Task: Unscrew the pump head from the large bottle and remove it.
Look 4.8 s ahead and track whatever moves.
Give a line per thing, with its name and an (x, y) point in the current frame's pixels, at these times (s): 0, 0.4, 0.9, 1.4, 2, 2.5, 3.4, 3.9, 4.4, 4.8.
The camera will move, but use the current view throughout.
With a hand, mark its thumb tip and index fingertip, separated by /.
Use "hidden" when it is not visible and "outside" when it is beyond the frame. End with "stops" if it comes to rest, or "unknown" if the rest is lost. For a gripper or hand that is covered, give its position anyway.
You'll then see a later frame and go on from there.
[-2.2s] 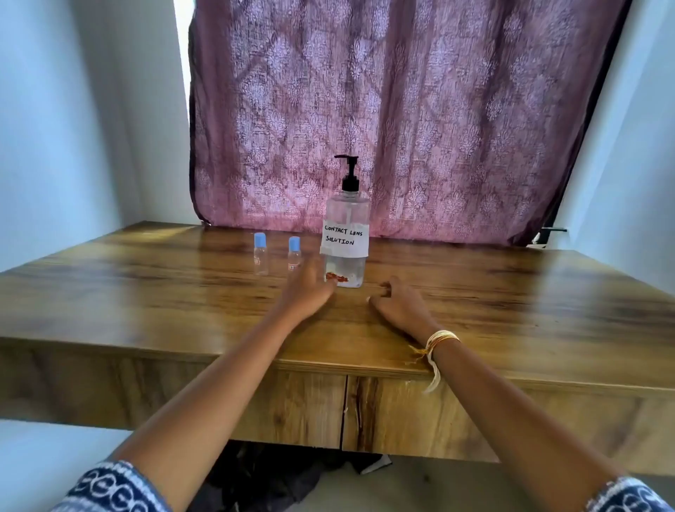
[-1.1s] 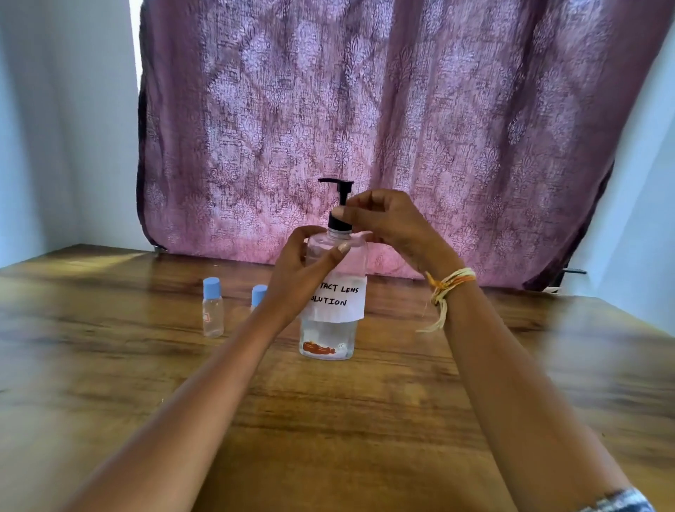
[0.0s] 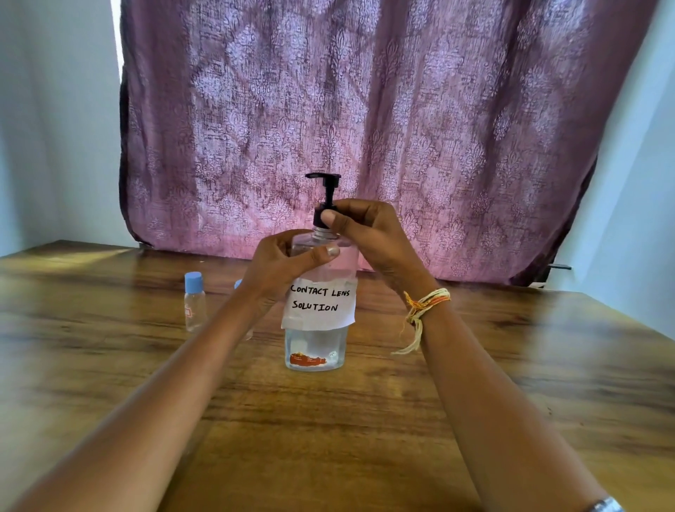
black pump head with tube: (325, 215) (329, 212) (331, 211) (329, 213) (328, 211) (329, 211) (329, 209) (327, 210) (329, 208) (331, 172)
left hand: (333, 249)/(332, 243) (338, 250)/(333, 245) (341, 252)/(337, 243) (339, 252)/(336, 244) (340, 251)/(339, 242) (339, 252)/(339, 243) (340, 251)/(339, 243) (337, 252)/(337, 244) (343, 252)/(338, 243) (338, 250)/(327, 228)
right hand: (326, 220)/(323, 215) (311, 226)/(327, 204) (316, 224)/(320, 211) (319, 223)/(317, 204) (318, 218)/(325, 199) (320, 216)/(327, 199) (329, 213)/(329, 193) (322, 216)/(321, 200) (326, 216)/(324, 200) (332, 184)/(327, 167)

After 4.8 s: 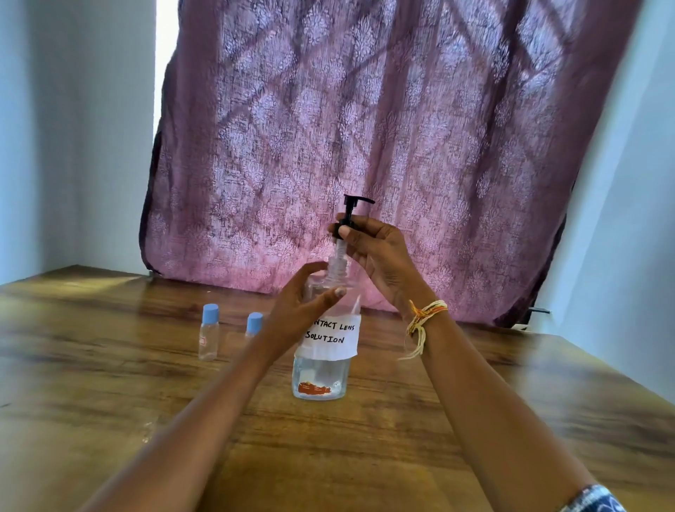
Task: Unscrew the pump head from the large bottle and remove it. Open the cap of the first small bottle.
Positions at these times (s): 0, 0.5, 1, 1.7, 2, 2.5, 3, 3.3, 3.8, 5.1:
large clear labelled bottle: (328, 335) (326, 341) (328, 343) (327, 338) (327, 340) (335, 342) (336, 339) (344, 338) stops
black pump head with tube: (343, 229) (388, 142) (499, 116) (412, 364) (398, 361) (413, 379) stops
small clear bottle: (252, 340) (252, 340) (252, 340) (252, 340) (252, 340) (252, 340) (252, 340) (252, 340) (251, 350) (337, 412)
small blue cap: (254, 322) (254, 322) (254, 322) (254, 322) (254, 322) (254, 322) (254, 322) (254, 322) (254, 323) (340, 379)
left hand: (345, 292)/(334, 271) (344, 288)/(334, 281) (340, 289)/(339, 279) (334, 301)/(320, 267) (332, 316)/(329, 302) (343, 331)/(335, 310) (326, 378)/(318, 332) (331, 377)/(322, 336) (253, 354)/(244, 350) (345, 430)/(331, 404)
right hand: (341, 235)/(338, 221) (376, 160)/(378, 153) (453, 132)/(455, 137) (401, 347)/(408, 354) (396, 351)/(409, 357) (398, 343)/(399, 342) (327, 383)/(343, 337) (339, 385)/(354, 338) (352, 389)/(368, 360) (350, 384)/(353, 388)

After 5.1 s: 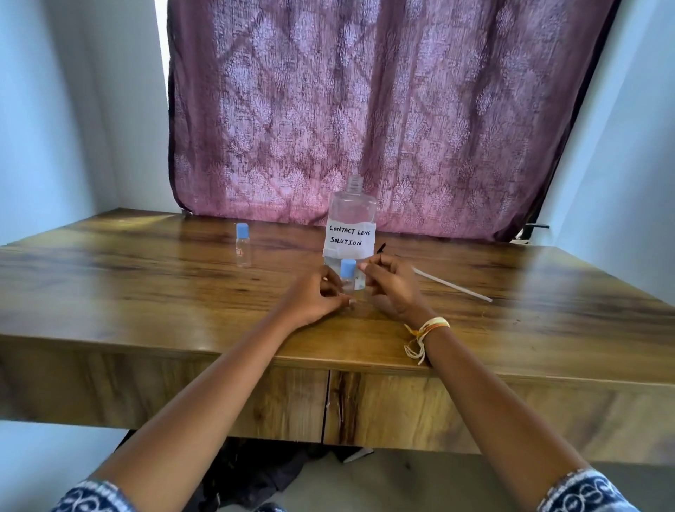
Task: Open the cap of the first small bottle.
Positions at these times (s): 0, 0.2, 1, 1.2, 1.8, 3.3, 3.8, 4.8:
small blue cap: (348, 268) (352, 267) (350, 266) (350, 266) (350, 266) (351, 263) (355, 258) (398, 283)
left hand: (354, 302)/(342, 287) (353, 303)/(347, 289) (356, 301)/(349, 301) (354, 301)/(348, 300) (356, 303)/(350, 302) (356, 303)/(351, 298) (356, 303)/(350, 300) (353, 300)/(351, 286)
right hand: (357, 272)/(358, 274) (340, 276)/(355, 274) (339, 274)/(349, 274) (341, 275)/(342, 270) (345, 274)/(349, 252) (346, 273)/(346, 252) (354, 265)/(353, 247) (395, 292)/(406, 274)

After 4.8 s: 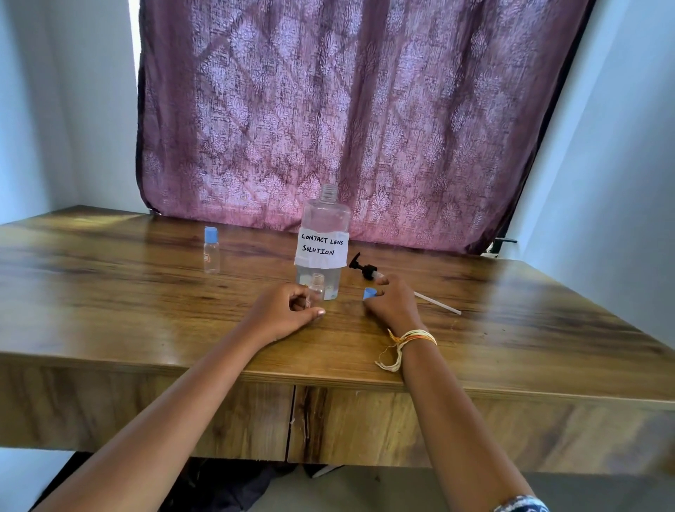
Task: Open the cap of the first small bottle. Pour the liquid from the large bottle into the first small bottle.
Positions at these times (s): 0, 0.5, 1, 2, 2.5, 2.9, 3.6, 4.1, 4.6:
small clear bottle: (314, 297) (312, 296) (293, 291) (271, 280) (270, 280) (271, 280) stops
left hand: (323, 311)/(322, 296) (321, 311)/(319, 294) (300, 297)/(300, 291) (279, 289)/(277, 278) (277, 288)/(273, 286) (278, 288)/(272, 287) (283, 277)/(277, 265) (279, 273)/(281, 259) (282, 271)/(283, 259)
right hand: (367, 303)/(379, 285) (396, 290)/(390, 281) (354, 267)/(361, 257) (316, 266)/(346, 230) (313, 229)/(326, 216) (301, 235)/(321, 205) (303, 265)/(308, 224) (299, 269)/(306, 230) (293, 267)/(300, 231)

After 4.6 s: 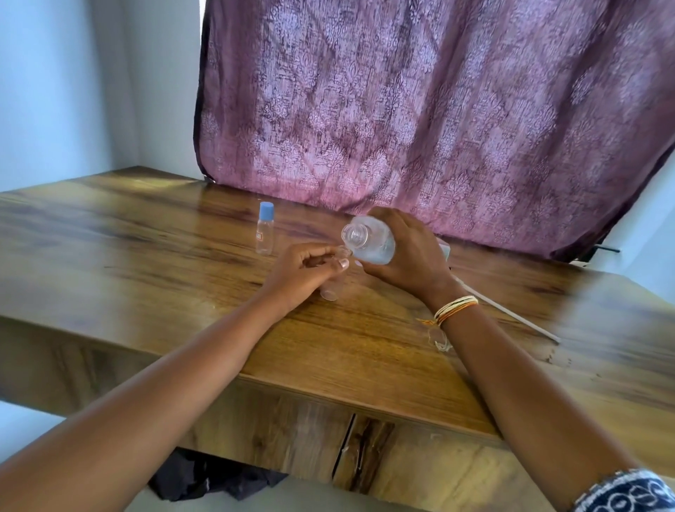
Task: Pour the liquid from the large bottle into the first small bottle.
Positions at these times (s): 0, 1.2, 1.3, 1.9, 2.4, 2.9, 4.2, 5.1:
large clear labelled bottle: (395, 246) (398, 246) (398, 246) (401, 243) (401, 241) (402, 240) stops
right hand: (357, 260)/(370, 216) (362, 257)/(368, 221) (361, 254)/(368, 221) (365, 252)/(370, 221) (364, 250)/(371, 219) (363, 248)/(369, 219) stops

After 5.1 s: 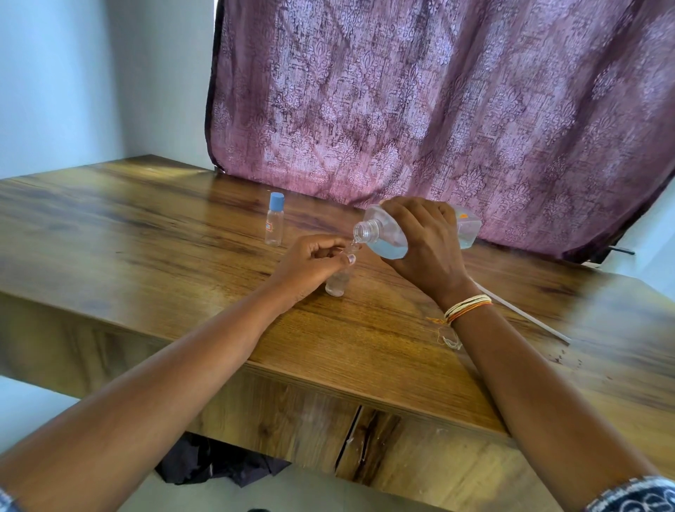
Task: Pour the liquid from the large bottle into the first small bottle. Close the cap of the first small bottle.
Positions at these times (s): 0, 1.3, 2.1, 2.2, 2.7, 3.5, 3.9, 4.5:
large clear labelled bottle: (417, 231) (416, 229) (414, 233) (412, 234) (403, 217) (386, 216) stops
left hand: (355, 256)/(362, 244) (352, 258)/(357, 243) (353, 258)/(359, 242) (353, 257)/(361, 242) (353, 259)/(360, 245) (357, 267)/(357, 245) (357, 270)/(358, 247) (365, 287)/(356, 252)
right hand: (376, 238)/(384, 209) (375, 239)/(383, 208) (373, 242)/(381, 210) (373, 244)/(383, 211) (370, 219)/(408, 178) (380, 187)/(381, 173) (387, 190)/(390, 184) (444, 303)/(447, 279)

